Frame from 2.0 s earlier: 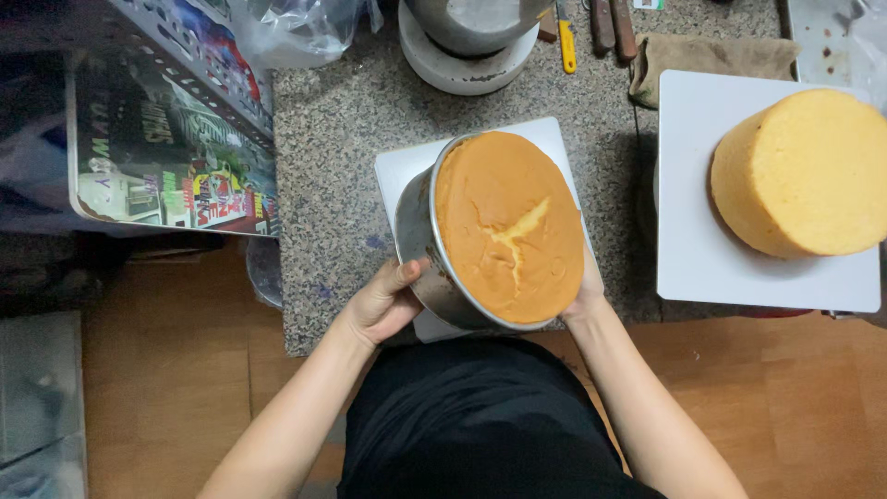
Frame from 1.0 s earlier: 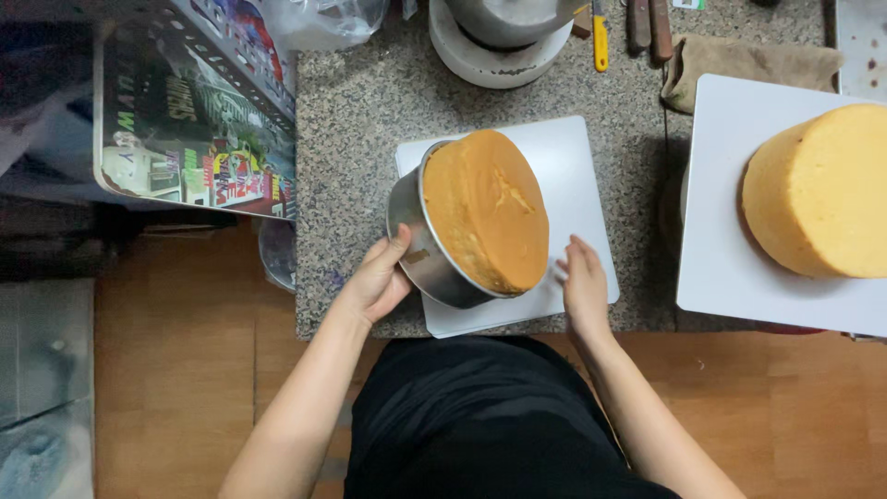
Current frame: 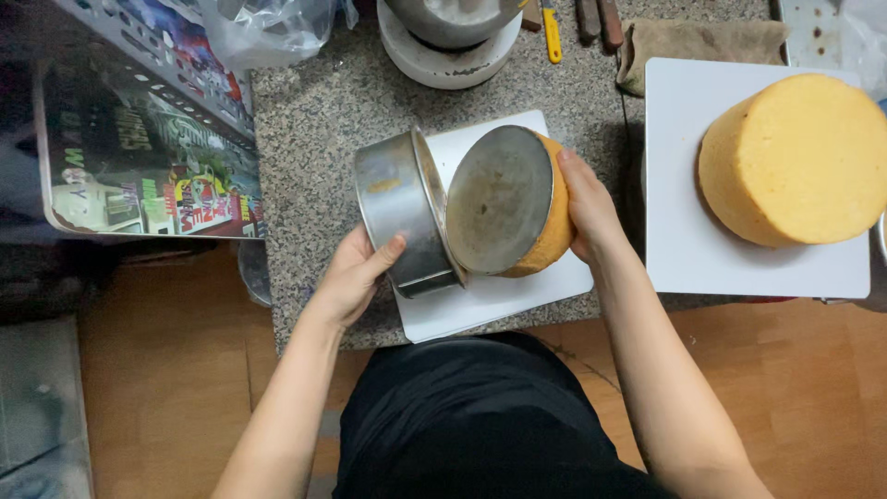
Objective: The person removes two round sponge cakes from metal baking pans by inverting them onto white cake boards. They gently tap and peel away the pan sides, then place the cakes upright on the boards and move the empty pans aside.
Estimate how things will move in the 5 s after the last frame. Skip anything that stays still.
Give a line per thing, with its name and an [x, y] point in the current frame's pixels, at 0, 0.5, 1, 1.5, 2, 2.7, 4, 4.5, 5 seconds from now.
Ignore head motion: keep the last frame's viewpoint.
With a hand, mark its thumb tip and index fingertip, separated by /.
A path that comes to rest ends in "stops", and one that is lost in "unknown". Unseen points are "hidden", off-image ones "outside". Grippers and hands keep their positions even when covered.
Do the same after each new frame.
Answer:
smaller round sponge cake: [543, 208] [545, 199] [526, 172] [457, 205] [495, 211] [494, 207] [491, 202] [486, 209] [498, 214]
metal cake pan ring: [405, 212] [402, 209] [309, 194] [298, 203] [285, 211] stops
round removable pan base: [498, 200] [498, 199] [495, 209] [479, 213] [465, 218] [470, 208] [454, 199] [453, 208] [461, 212]
left hand: [402, 239]/[407, 217] [397, 241]/[404, 217] [227, 234]/[253, 199] [261, 267]/[255, 254] [483, 223]/[462, 185] [488, 235]/[466, 182] [476, 239]/[454, 208] [492, 262]/[458, 194] [497, 276]/[461, 204]
right hand: [568, 154]/[548, 149] [540, 168]/[562, 165] [523, 189]/[539, 191] [475, 224]/[473, 204] [500, 215]/[527, 167] [488, 202]/[477, 177] [532, 204]/[546, 166] [465, 188]/[455, 159] [497, 186]/[483, 180]

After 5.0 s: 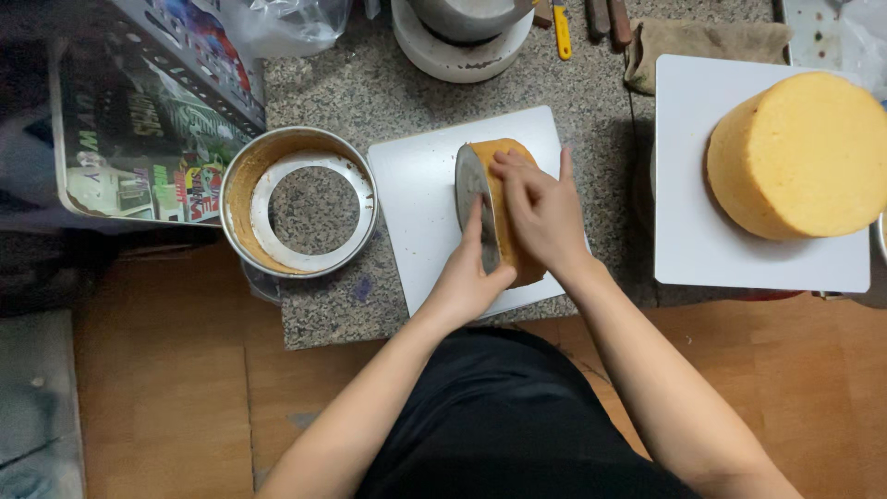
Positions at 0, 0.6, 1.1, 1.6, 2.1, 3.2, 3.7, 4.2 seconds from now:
smaller round sponge cake: [510, 208] [499, 191] [505, 214] [501, 217] [493, 193] [503, 212] [507, 205] [498, 218]
round removable pan base: [474, 205] [465, 191] [472, 215] [468, 222] [461, 192] [469, 215] [472, 208] [468, 219]
left hand: [509, 269]/[473, 198] [482, 226]/[472, 203] [501, 253]/[468, 183] [498, 269]/[463, 193] [486, 227]/[460, 177] [497, 264]/[464, 184] [492, 217]/[458, 176] [492, 248]/[461, 194]
right hand: [511, 180]/[496, 174] [530, 192]/[538, 158] [487, 173]/[478, 147] [513, 161]/[501, 138] [532, 186]/[533, 153] [525, 155]/[502, 163] [543, 191]/[558, 162] [481, 171]/[473, 161]

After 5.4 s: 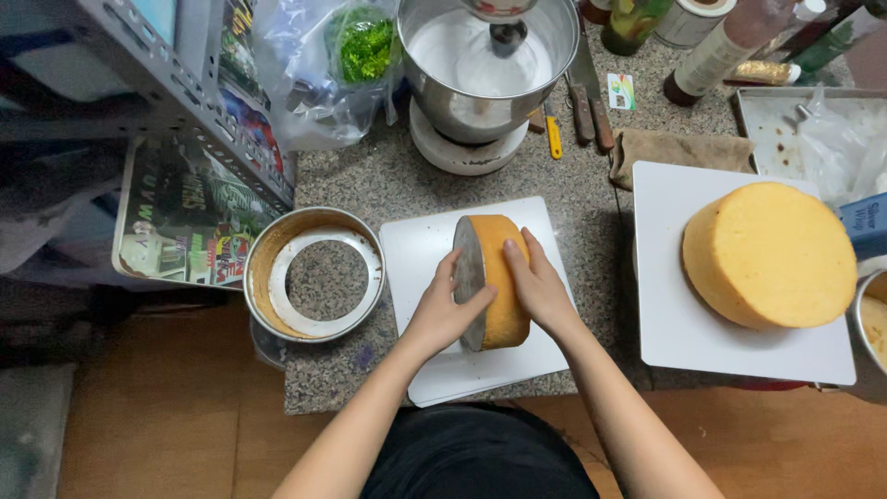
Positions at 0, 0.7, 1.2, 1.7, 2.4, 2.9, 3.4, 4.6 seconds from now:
smaller round sponge cake: [498, 280] [483, 280] [494, 280] [536, 272] [494, 276] [498, 283] stops
metal cake pan ring: [315, 274] [315, 274] [315, 274] [315, 274] [315, 274] [315, 274] [297, 268] outside
round removable pan base: [468, 281] [455, 282] [443, 287] [332, 286] [288, 279] [326, 266] [315, 264] outside
left hand: [490, 291]/[456, 251] [475, 304]/[446, 250] [447, 311]/[430, 261] [266, 327]/[295, 284] [232, 321]/[251, 280] [249, 316]/[210, 297] [279, 309]/[278, 309] [865, 449]/[846, 454]
right hand: [510, 244]/[524, 229] [479, 240]/[475, 222] [507, 281]/[512, 259] [594, 267]/[558, 254] [553, 268]/[546, 269] [535, 288]/[534, 276] [447, 333]/[442, 322] outside

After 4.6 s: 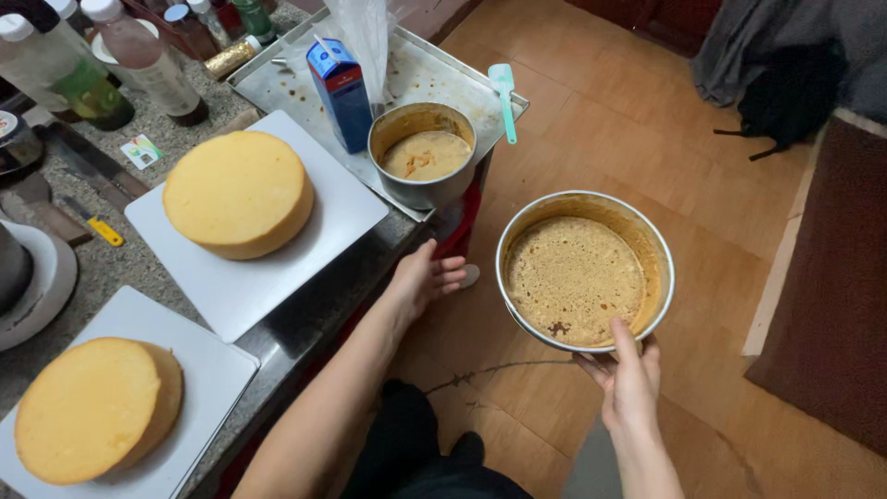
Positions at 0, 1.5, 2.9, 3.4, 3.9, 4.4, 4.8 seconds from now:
metal cake pan ring: [585, 272] [479, 55] [384, 54] [373, 60] stops
round metal cake pan with crumbs: [421, 152] outside outside outside stops
left hand: [429, 243]/[444, 251] [441, 58]/[454, 69] [380, 114]/[346, 132] [382, 128]/[354, 149] [401, 200]/[403, 177] [315, 416]/[276, 401] [304, 498]/outside
right hand: [620, 323]/[628, 314] [487, 50]/[485, 51] [396, 23]/[398, 47] [411, 90]/[401, 105] [446, 168]/[407, 180] [339, 355]/[355, 407] [201, 415]/[206, 467]

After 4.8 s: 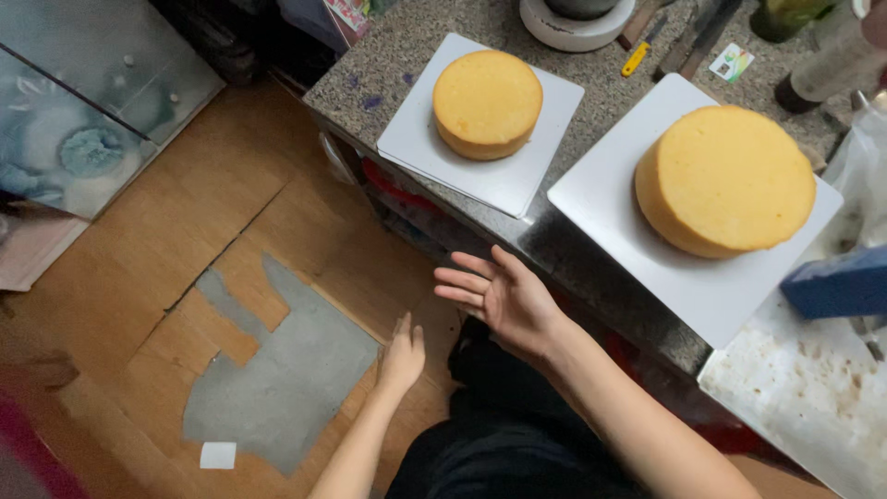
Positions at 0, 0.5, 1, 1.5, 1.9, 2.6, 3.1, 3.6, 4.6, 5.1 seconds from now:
smaller round sponge cake: [486, 104] [486, 104] [486, 104] [486, 104] [486, 104] [490, 125] [456, 96] [721, 256] hidden hidden
white square cake board: [481, 125] [481, 125] [481, 125] [481, 125] [481, 125] [472, 126] [433, 91] [656, 280] hidden outside
left hand: [421, 323]/[416, 311] [427, 244]/[434, 236] [545, 201]/[558, 204] [382, 129]/[403, 157] [372, 116]/[379, 124] [403, 121]/[409, 134] [366, 66]/[381, 79] [583, 134]/[596, 155] unknown
right hand: [495, 253]/[454, 263] [437, 189]/[431, 189] [583, 239]/[570, 234] [497, 161]/[503, 167] [519, 172]/[543, 175] [522, 193]/[551, 188] [501, 186]/[496, 188] [776, 462]/[759, 396] unknown

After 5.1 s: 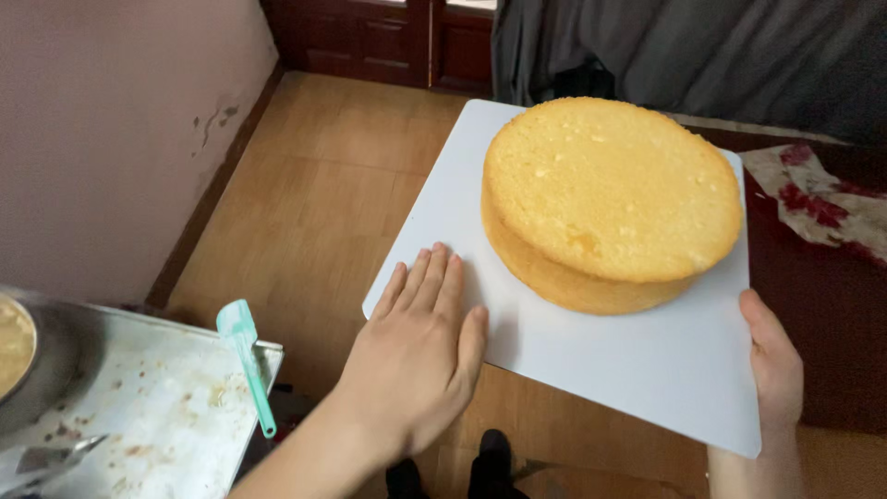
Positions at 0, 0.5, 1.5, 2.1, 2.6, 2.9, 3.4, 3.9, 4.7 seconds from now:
smaller round sponge cake: [610, 204] [526, 169] [317, 189] [352, 177] [478, 127] [457, 160] [316, 227] [312, 416] [204, 380]
white square cake board: [575, 263] [514, 222] [353, 243] [361, 242] [475, 220] [454, 245] [325, 283] [338, 444] [228, 422]
left hand: [476, 309]/[450, 249] [361, 232]/[397, 232] [199, 343]/[236, 324] [438, 301]/[411, 281] [365, 420]/[298, 329] [398, 396]/[369, 319] [287, 391]/[281, 352] outside outside
right hand: [751, 290]/[699, 267] [652, 216]/[612, 206] [554, 209]/[505, 206] [477, 223]/[455, 220] [610, 190]/[587, 191] [595, 211]/[575, 204] [477, 223]/[431, 231] [366, 307]/[362, 331] [367, 312]/[375, 315]

